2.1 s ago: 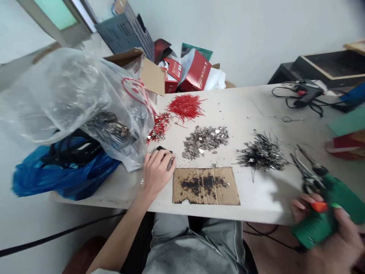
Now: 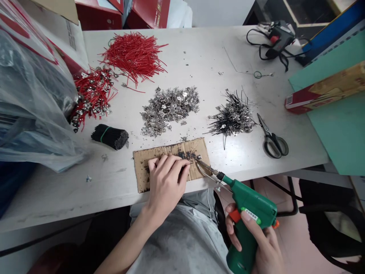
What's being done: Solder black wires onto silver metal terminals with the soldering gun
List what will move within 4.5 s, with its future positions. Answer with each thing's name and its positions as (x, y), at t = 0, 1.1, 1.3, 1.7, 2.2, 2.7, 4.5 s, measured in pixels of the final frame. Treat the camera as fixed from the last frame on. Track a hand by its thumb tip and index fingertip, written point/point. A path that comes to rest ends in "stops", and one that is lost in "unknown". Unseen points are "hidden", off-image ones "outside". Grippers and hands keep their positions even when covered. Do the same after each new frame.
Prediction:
right hand: (242, 212)/(234, 213) (241, 215)/(234, 214) (239, 215)/(232, 216) (240, 215)/(235, 217) (239, 215)/(232, 217) (240, 216)/(233, 218) (237, 219)/(239, 222)

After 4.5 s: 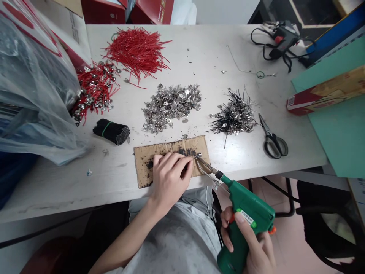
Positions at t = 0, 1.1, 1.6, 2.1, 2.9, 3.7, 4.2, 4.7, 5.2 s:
green soldering gun: (249, 209) (248, 205) (248, 206) (300, 175) (286, 152) (288, 152) (284, 153) (285, 152) (286, 151)
silver metal terminal: (199, 155) (199, 155) (199, 155) (199, 155) (199, 155) (199, 156) (239, 111) hidden hidden
short black wire: (194, 158) (194, 156) (194, 156) (194, 157) (194, 155) (195, 156) (236, 109) hidden hidden
left hand: (191, 161)/(192, 163) (190, 160)/(192, 160) (190, 159)/(192, 160) (190, 159)/(193, 160) (189, 159)/(192, 159) (188, 158)/(191, 159) (231, 115)/(236, 112) (184, 138)/(187, 136) (196, 141)/(195, 143)
right hand: (235, 216)/(237, 220) (237, 214)/(234, 209) (236, 214)/(233, 211) (291, 180)/(283, 166) (291, 156)/(277, 148) stops

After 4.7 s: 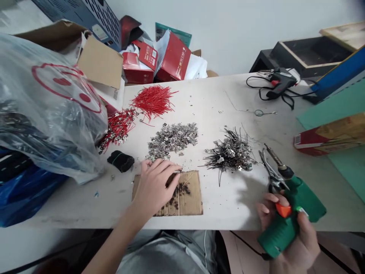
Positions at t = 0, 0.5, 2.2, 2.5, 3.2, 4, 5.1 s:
green soldering gun: (297, 203) (298, 202) hidden (281, 246) (238, 259) (239, 264) (235, 269)
short black wire: hidden hidden hidden (153, 189) (175, 186) (176, 186) (177, 188)
left hand: (177, 172)/(181, 171) (186, 177)/(185, 179) (121, 174)/(121, 174) (147, 197)/(150, 194) (169, 192)/(171, 188) (172, 193)/(174, 187) (172, 192)/(176, 190)

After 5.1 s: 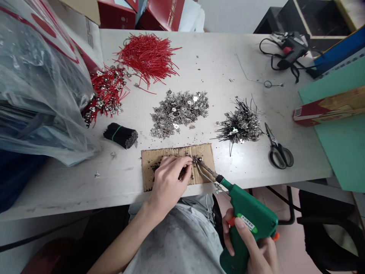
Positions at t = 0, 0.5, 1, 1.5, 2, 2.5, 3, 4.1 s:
green soldering gun: (250, 215) (250, 214) (250, 213) (249, 212) (249, 212) (249, 211) (285, 206) (275, 169)
silver metal terminal: (200, 160) (200, 160) (200, 160) (200, 160) (200, 160) (200, 160) (200, 152) hidden
left hand: (188, 164)/(193, 162) (187, 165)/(193, 162) (187, 164)/(191, 161) (188, 163)/(193, 161) (188, 163)/(193, 161) (188, 163)/(193, 161) (189, 163)/(192, 162) (200, 154)/(204, 153)

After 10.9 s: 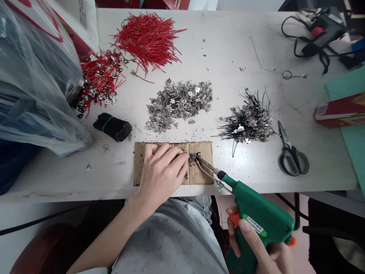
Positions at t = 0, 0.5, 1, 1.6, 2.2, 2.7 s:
green soldering gun: hidden (288, 209) (288, 182) (286, 185) (299, 199) (312, 213)

